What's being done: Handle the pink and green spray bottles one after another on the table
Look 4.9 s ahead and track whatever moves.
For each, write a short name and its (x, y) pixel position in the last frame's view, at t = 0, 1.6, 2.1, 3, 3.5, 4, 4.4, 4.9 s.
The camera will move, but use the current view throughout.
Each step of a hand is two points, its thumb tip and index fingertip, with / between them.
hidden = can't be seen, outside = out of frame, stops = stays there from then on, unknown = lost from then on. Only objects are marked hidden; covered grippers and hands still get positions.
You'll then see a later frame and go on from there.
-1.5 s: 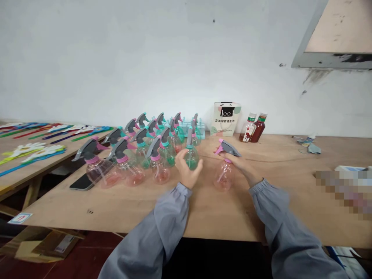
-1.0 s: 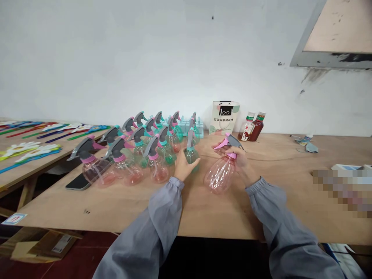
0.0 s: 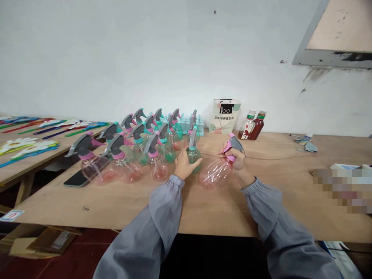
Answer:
pink spray bottle: (219, 169) hidden hidden (264, 136) stops
green spray bottle: (193, 153) (194, 156) (195, 157) (207, 162) (223, 174) (232, 179) (221, 179) (224, 178)
pink spray bottle: hidden (194, 131) (194, 131) (194, 131) (194, 131) (196, 145) (194, 158) (193, 159)
left hand: (200, 160)/(190, 147) (201, 160)/(191, 147) (202, 161)/(192, 148) (211, 167)/(203, 154) (198, 144)/(191, 135) (199, 149)/(192, 140) (199, 162)/(193, 151) (199, 163)/(194, 151)

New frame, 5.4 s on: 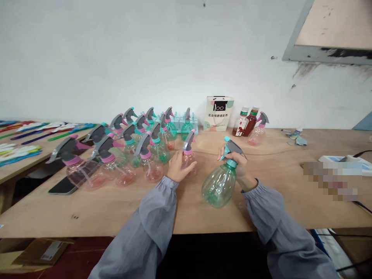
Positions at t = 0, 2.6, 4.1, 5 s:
green spray bottle: (221, 181) (272, 142) stops
pink spray bottle: (187, 159) (188, 160) (230, 167) (219, 178)
green spray bottle: (186, 127) (186, 127) (193, 137) (187, 171)
left hand: (195, 162)/(189, 152) (194, 163)/(188, 151) (197, 136)/(191, 132) (192, 172)/(191, 159)
right hand: (224, 154)/(222, 155) (261, 145)/(283, 141) (225, 157)/(222, 140) (224, 150)/(217, 146)

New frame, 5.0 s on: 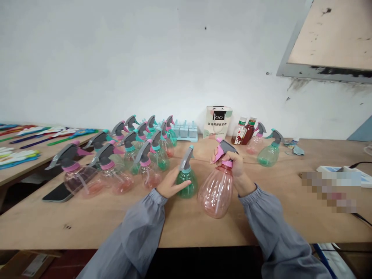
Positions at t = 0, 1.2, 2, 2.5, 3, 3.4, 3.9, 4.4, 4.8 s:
pink spray bottle: (217, 188) (216, 189) (239, 184) (294, 173) (292, 170) (290, 167) stops
green spray bottle: (186, 180) (185, 179) (186, 180) (186, 179) (186, 178) (188, 178) (208, 185) (210, 184) (204, 170)
pink spray bottle: (149, 174) (149, 174) (149, 174) (149, 174) (149, 174) (149, 174) (149, 174) (148, 172) (173, 175)
left hand: (190, 180)/(189, 166) (190, 180)/(189, 165) (190, 180)/(189, 165) (189, 178)/(188, 164) (189, 178)/(188, 164) (188, 177)/(189, 164) (206, 200)/(206, 172) (154, 160)/(139, 154) (180, 172)/(176, 169)
right hand: (222, 159)/(216, 154) (220, 162)/(217, 158) (242, 153)/(238, 149) (292, 152)/(298, 153) unknown

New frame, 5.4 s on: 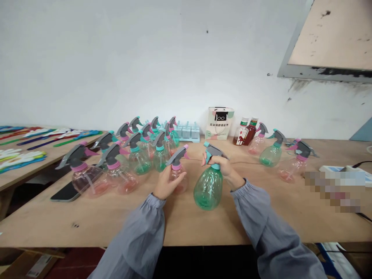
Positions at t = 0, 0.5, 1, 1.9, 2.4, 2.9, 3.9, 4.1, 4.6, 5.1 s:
green spray bottle: (209, 184) (213, 181) (217, 184) (242, 162) (243, 150) (245, 141) stops
pink spray bottle: (178, 176) (178, 176) (177, 175) (178, 175) (178, 176) (179, 175) (211, 182) (215, 186) (218, 179) (207, 178)
green spray bottle: (162, 157) (162, 157) (162, 157) (162, 157) (162, 157) (162, 157) (161, 155) (164, 156) (182, 168) (182, 169)
left hand: (184, 172)/(180, 169) (184, 172)/(179, 169) (185, 173)/(179, 169) (185, 172)/(179, 168) (185, 173)/(180, 168) (185, 173)/(180, 170) (169, 160)/(151, 147) (172, 161)/(158, 149) (190, 175)/(178, 160) (189, 175)/(178, 159)
right hand: (209, 161)/(206, 158) (216, 158)/(213, 153) (217, 162)/(212, 156) (242, 147)/(246, 142) unknown

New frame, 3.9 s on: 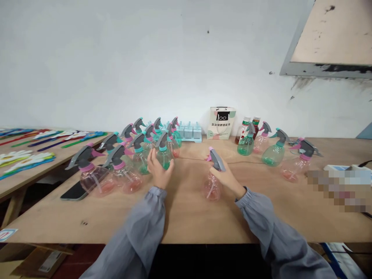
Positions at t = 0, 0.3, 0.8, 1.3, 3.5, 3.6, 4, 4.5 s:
pink spray bottle: (213, 182) (217, 186) (220, 179) (209, 178) (261, 161) (261, 159) (260, 154) (258, 154)
green spray bottle: (164, 156) (168, 156) (185, 168) (185, 169) (185, 169) (185, 168) (185, 169) (195, 171)
left hand: (172, 160)/(154, 148) (175, 162)/(162, 150) (193, 175)/(181, 161) (192, 175)/(181, 160) (191, 175)/(180, 161) (191, 175)/(181, 161) (191, 175)/(180, 160) (201, 179)/(189, 161)
right hand: (208, 167)/(205, 156) (213, 163)/(209, 161) (217, 153)/(215, 149) (211, 155)/(208, 153) (258, 151)/(262, 149) unknown

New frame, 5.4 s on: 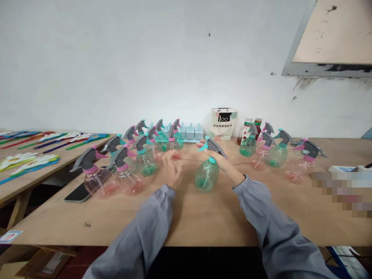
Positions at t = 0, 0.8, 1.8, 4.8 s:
green spray bottle: (208, 172) (215, 179) (210, 177) (282, 166)
pink spray bottle: (174, 147) (180, 171) (180, 171) (188, 172)
left hand: (185, 162)/(177, 151) (187, 173)/(178, 162) (187, 174)/(179, 161) (191, 178)/(185, 163)
right hand: (202, 151)/(199, 145) (216, 154)/(209, 146) (215, 154)/(213, 148) (260, 155)/(265, 152)

